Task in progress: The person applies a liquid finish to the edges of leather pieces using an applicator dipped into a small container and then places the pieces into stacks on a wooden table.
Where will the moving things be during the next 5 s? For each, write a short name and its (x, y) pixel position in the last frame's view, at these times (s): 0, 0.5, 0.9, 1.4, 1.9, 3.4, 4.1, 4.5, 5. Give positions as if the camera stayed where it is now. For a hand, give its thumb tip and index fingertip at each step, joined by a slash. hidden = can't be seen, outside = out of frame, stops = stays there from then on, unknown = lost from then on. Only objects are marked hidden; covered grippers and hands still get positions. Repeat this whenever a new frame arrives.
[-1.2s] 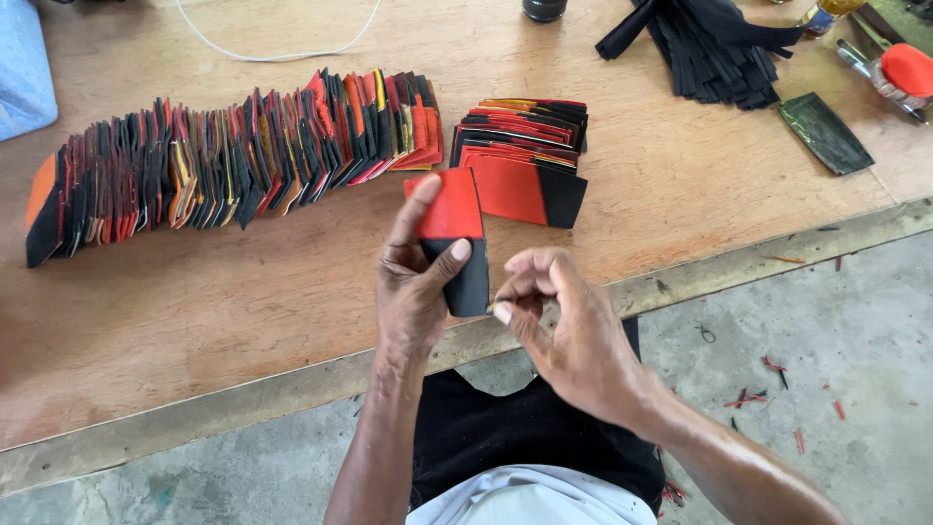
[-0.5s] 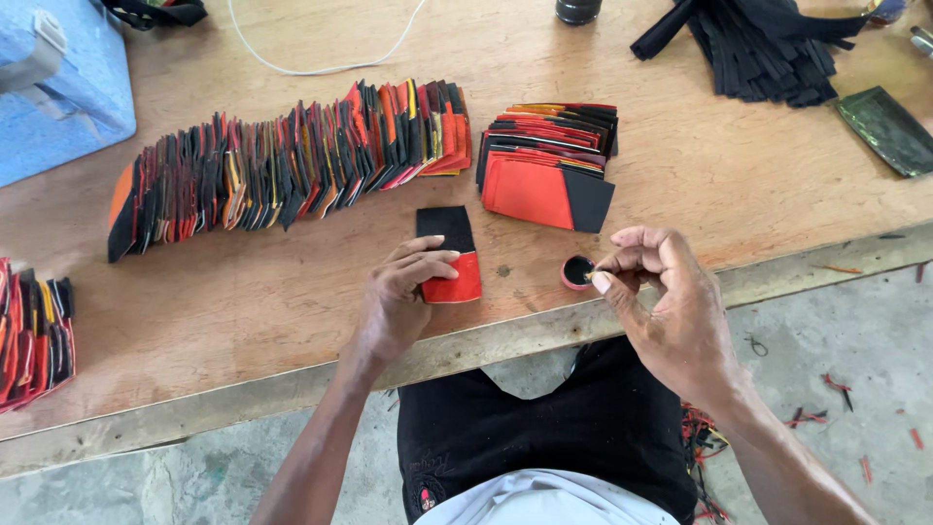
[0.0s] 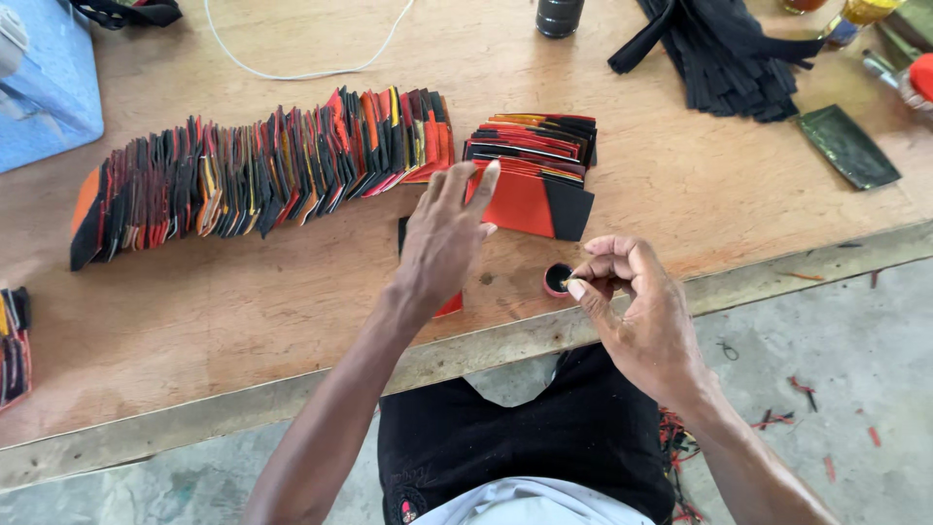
red leather piece with slanted black end: (531, 203) (529, 201) (439, 177) (478, 285) (482, 282) (446, 231) (479, 292) (479, 289) (478, 284)
small thin applicator: (571, 281) (594, 269) (609, 231) (520, 222) (526, 220) (500, 295) (533, 230) (529, 231) (526, 237)
left hand: (490, 226)/(492, 163) (491, 212)/(486, 187) (409, 145)/(393, 140) (482, 271)/(474, 229) (498, 278)/(488, 225) (463, 233)/(426, 165) (502, 310)/(493, 234) (501, 307)/(492, 231) (500, 302)/(489, 226)
right hand: (574, 284)/(593, 248) (594, 276)/(608, 243) (613, 240)/(634, 199) (521, 227)/(538, 181) (528, 224)/(546, 183) (503, 303)/(513, 263) (538, 233)/(562, 194) (536, 237)/(559, 197) (532, 242)/(552, 201)

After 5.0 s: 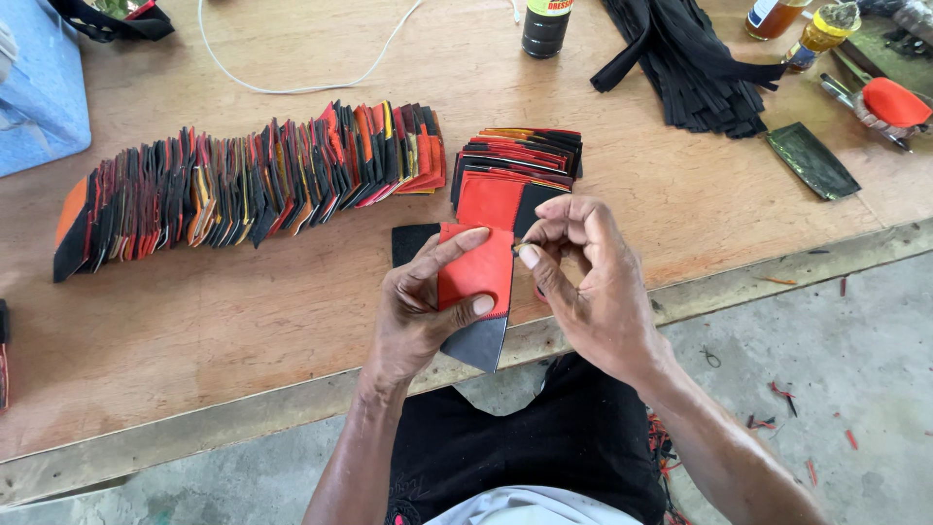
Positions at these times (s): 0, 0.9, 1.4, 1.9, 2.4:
red leather piece with slanted black end: (474, 293) (387, 275) (421, 285) (432, 288) (432, 288)
small thin applicator: (520, 246) (583, 287) (612, 273) (586, 279) (566, 279)
left hand: (496, 310)/(484, 236) (387, 283)/(396, 282) (416, 298)/(425, 289) (424, 280)/(449, 251) (465, 229)/(480, 188)
right hand: (527, 251)/(545, 212) (589, 295)/(607, 259) (614, 281)/(636, 246) (589, 282)/(599, 243) (574, 281)/(564, 248)

